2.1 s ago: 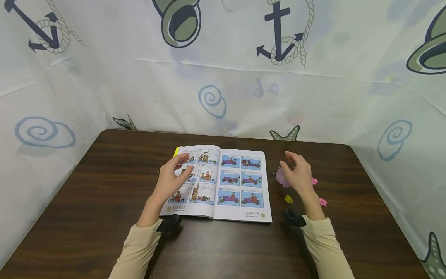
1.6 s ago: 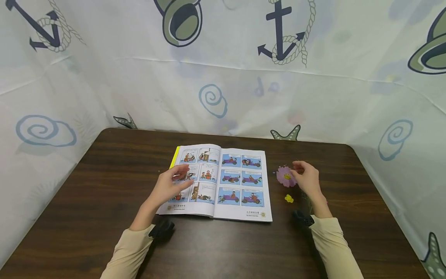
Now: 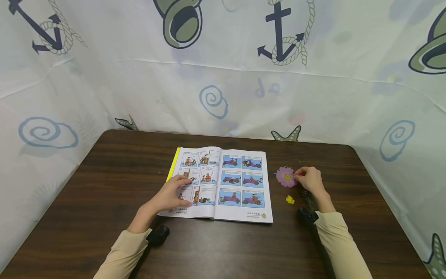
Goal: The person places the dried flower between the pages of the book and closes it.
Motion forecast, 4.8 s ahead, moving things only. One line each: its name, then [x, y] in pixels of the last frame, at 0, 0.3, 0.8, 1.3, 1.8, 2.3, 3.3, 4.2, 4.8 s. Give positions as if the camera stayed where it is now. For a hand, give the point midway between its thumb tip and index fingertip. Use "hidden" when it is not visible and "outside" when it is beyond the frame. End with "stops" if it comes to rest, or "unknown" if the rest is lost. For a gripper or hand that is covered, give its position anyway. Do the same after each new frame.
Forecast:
large purple dried flower: [286, 177] [286, 175] [284, 170] [277, 165] [265, 164] [251, 173] [244, 179] stops
right hand: [289, 176] [289, 175] [287, 171] [281, 166] [268, 164] [255, 171] [246, 176] [248, 171] [245, 169]

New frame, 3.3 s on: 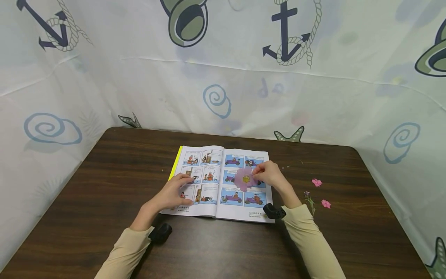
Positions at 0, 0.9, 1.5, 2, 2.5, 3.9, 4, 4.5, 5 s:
left hand: [188, 191] [188, 191] [188, 191] [188, 191] [188, 191] [252, 205] [256, 207] [264, 212] [264, 211]
right hand: [248, 176] [250, 171] [247, 168] [247, 170] [250, 172] [294, 171] [297, 172] [308, 175] [314, 178]

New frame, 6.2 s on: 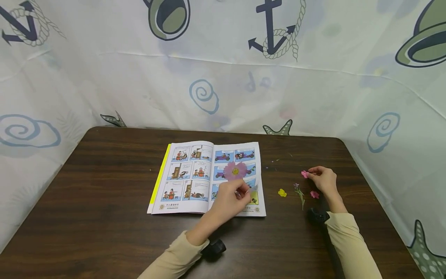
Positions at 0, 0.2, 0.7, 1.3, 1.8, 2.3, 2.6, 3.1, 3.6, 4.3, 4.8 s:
small pink dried flower: [305, 174] [305, 174] [304, 174] [304, 174] [298, 170] [283, 166] [271, 167] [251, 170] [237, 175] [231, 180] [231, 181]
left hand: [244, 193] [235, 192] [207, 188] [169, 188] [152, 196] [153, 204] stops
right hand: [303, 173] [303, 173] [303, 174] [302, 173] [297, 169] [282, 166] [269, 167] [249, 169] [234, 174] [228, 179] [227, 180]

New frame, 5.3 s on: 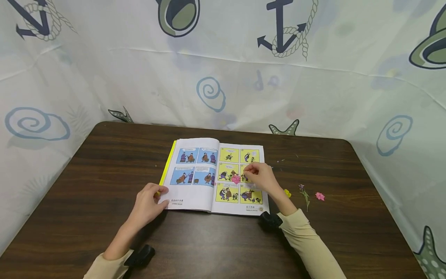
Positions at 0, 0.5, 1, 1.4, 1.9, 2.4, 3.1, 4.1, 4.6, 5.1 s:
left hand: [162, 196] [182, 186] [212, 184] [235, 190] [256, 200] [260, 204] [262, 208] [260, 207] [259, 206] [258, 211]
right hand: [239, 172] [255, 168] [272, 168] [286, 172] [301, 178] [314, 186] [316, 194] stops

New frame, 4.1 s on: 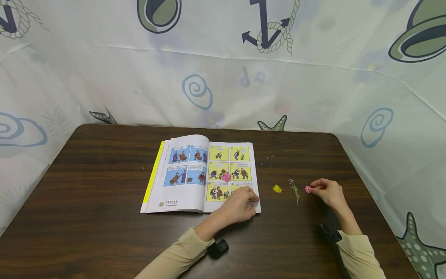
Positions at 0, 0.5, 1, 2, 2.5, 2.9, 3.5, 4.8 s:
small pink dried flower: [308, 189] [308, 190] [307, 189] [307, 187] [308, 190] [308, 190] [309, 190] [299, 179]
left hand: [251, 204] [251, 203] [249, 208] [245, 203] [228, 192] [201, 185] [160, 185] [149, 197]
right hand: [305, 188] [304, 189] [304, 188] [303, 187] [303, 188] [304, 187] [305, 189] [297, 178]

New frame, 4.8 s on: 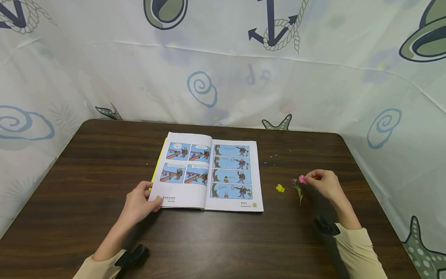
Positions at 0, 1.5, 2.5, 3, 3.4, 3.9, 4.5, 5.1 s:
small pink dried flower: [302, 179] [242, 166] [233, 171] stops
left hand: [153, 193] [153, 194] [154, 196] [169, 184] [195, 180] [219, 186] [246, 198] [255, 208]
right hand: [301, 178] [239, 166] [230, 169] [238, 162] [253, 161] [269, 170] [277, 182] [276, 186]

